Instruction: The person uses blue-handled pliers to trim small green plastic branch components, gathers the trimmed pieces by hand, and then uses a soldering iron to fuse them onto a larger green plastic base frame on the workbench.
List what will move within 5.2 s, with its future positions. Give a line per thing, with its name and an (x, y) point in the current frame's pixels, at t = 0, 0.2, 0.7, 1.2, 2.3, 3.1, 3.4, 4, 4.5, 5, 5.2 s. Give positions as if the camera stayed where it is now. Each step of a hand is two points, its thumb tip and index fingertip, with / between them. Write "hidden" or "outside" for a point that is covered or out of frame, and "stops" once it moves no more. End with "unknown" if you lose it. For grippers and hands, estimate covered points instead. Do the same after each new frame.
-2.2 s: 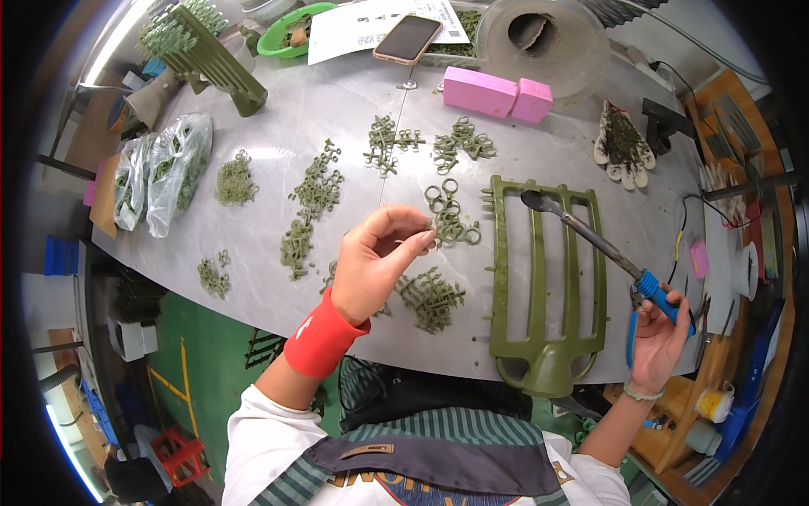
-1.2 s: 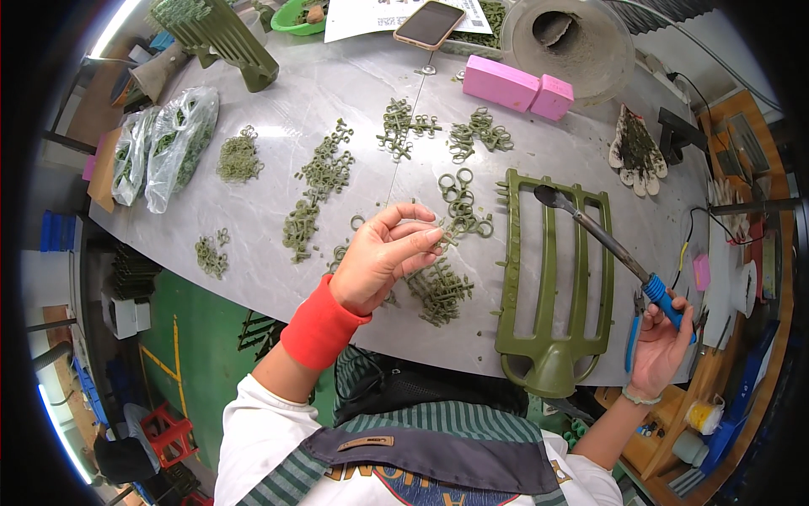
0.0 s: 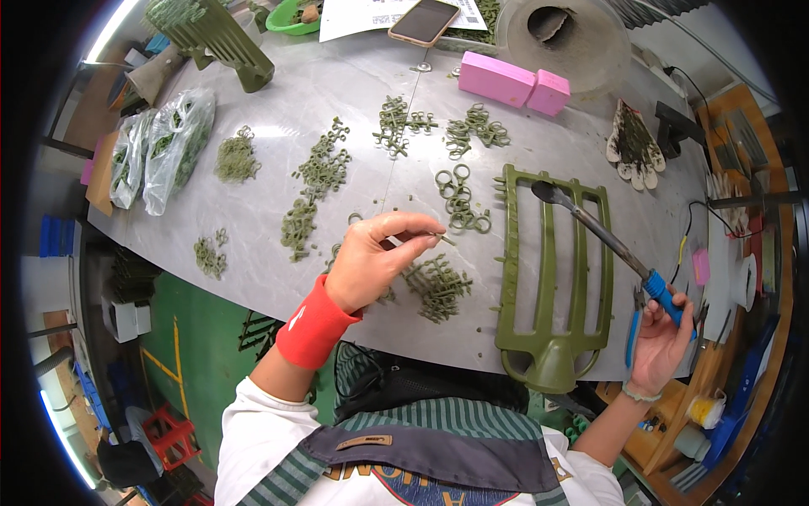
blue-handled soldering iron: (619, 249) (618, 251) (625, 252) (611, 251) (608, 256) (608, 270) (609, 270) (608, 266) (602, 246) (604, 245) (609, 259)
small green plastic branch piece: (444, 238) (448, 237) (498, 182) (514, 175) stops
small green plastic branch piece: hidden hidden hidden hidden hidden hidden (407, 256) (461, 208) (513, 182) stops
left hand: (425, 246)/(437, 232) (426, 240)/(439, 224) (483, 181)/(486, 167) (503, 169)/(511, 161) (504, 166)/(512, 145) (389, 285)/(419, 269) (390, 258)/(409, 245) (449, 212)/(458, 204) (506, 178)/(517, 168) (508, 181)/(518, 173) (514, 184)/(520, 169)
right hand: (692, 308)/(674, 300) (692, 310)/(674, 300) (690, 306)/(673, 291) (672, 284)/(657, 274) (678, 283)/(662, 275) (684, 301)/(667, 293) (682, 300)/(664, 293) (680, 298)/(663, 289) (667, 273)/(650, 265) (669, 270)/(652, 263) (679, 286)/(664, 278)

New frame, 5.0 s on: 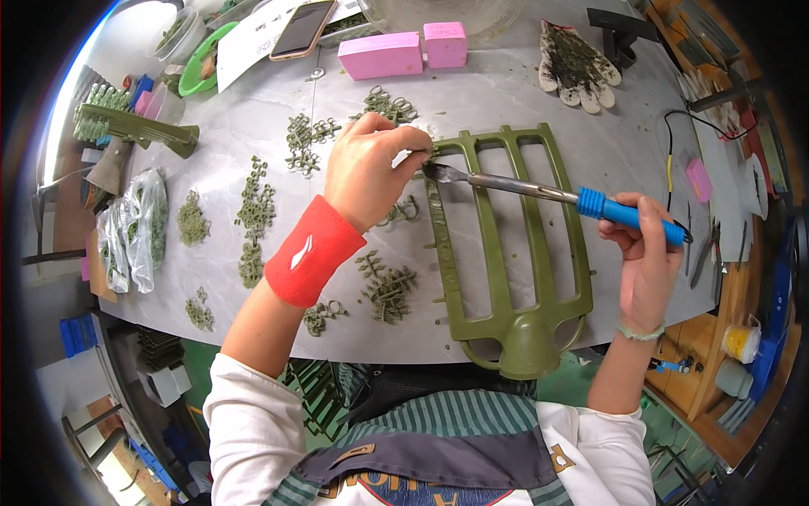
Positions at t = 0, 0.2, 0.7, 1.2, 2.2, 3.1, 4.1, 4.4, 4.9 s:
blue-handled soldering iron: (555, 194) (567, 207) (569, 223) (569, 223) (571, 226) (573, 225) (574, 227) (574, 227) (570, 218)
small green plastic branch piece: hidden hidden hidden hidden hidden hidden (404, 312) (355, 279) (402, 204)
left hand: (422, 157)/(428, 145) (424, 159)/(425, 141) (365, 271)/(359, 248) (368, 276)/(361, 256) (381, 337)/(385, 316) (375, 332)/(388, 316) (376, 339)/(396, 315) (333, 290)/(345, 268) (388, 213)/(394, 193)
right hand: (646, 203)/(624, 198) (666, 219)/(644, 213) (674, 236)/(648, 231) (674, 237)/(649, 233) (674, 243)/(652, 237) (678, 243)/(655, 237) unknown

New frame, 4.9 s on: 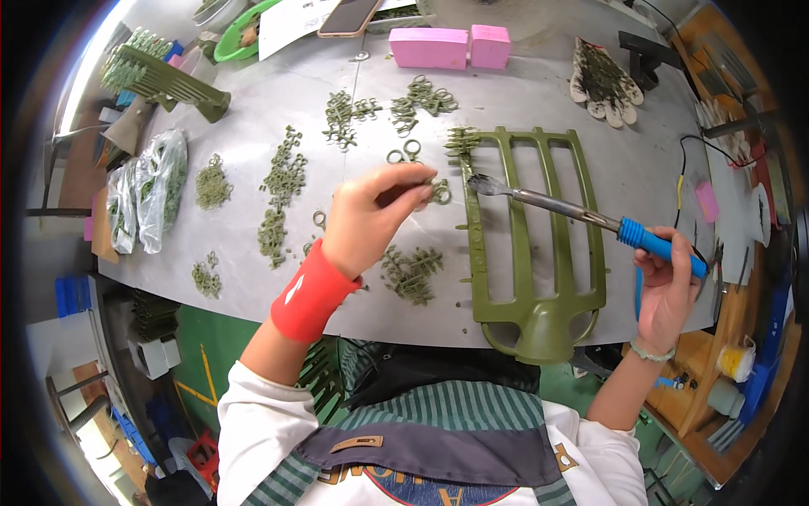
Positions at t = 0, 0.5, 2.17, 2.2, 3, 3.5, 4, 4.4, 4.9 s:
blue-handled soldering iron: (590, 216) (579, 198) (595, 229) (596, 230) (590, 216) (581, 203) (595, 225) (595, 233) (598, 236)
small green plastic branch piece: (435, 187) (466, 151) (460, 154) stops
small green plastic branch piece: hidden hidden (415, 302) (415, 303) (459, 165) (468, 159) (462, 163) stops
left hand: (424, 192)/(431, 175) (459, 153)/(468, 140) (406, 312)/(410, 298) (405, 312)/(409, 300) (447, 171)/(452, 156) (460, 164)/(469, 153) (449, 161)/(447, 147) (402, 290)/(385, 278) (406, 304)/(405, 292)
right hand: (681, 240)/(659, 232) (661, 213)/(641, 207) (688, 248)/(667, 242) (688, 248)/(667, 242) (679, 233)/(658, 226) (663, 218)/(642, 212) (687, 240)/(665, 232) (690, 249)/(667, 243) (694, 254)/(671, 248)

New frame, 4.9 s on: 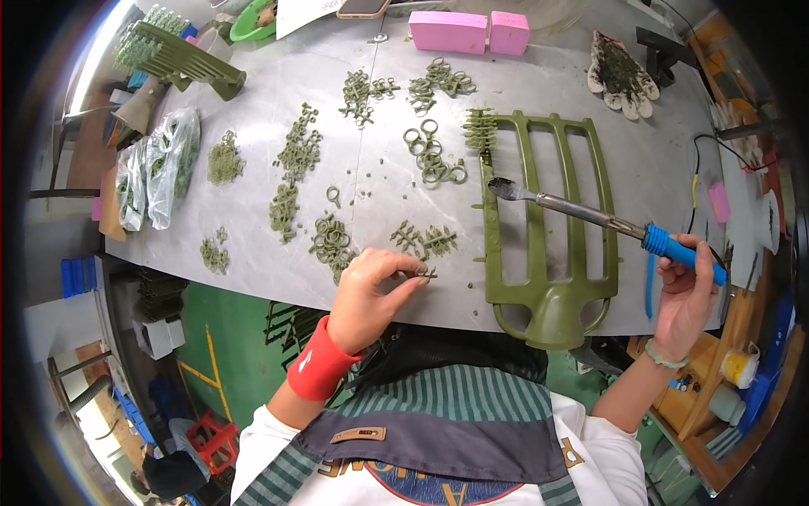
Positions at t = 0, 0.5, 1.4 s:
blue-handled soldering iron: (613, 223) (616, 221) (598, 197)
small green plastic branch piece: (423, 273) (448, 205) (487, 149)
left hand: (418, 282)/(418, 269) (430, 209)/(439, 191) (478, 153)/(487, 140)
right hand: (707, 247)/(685, 239) (706, 247)/(685, 239) (682, 215)/(661, 208)

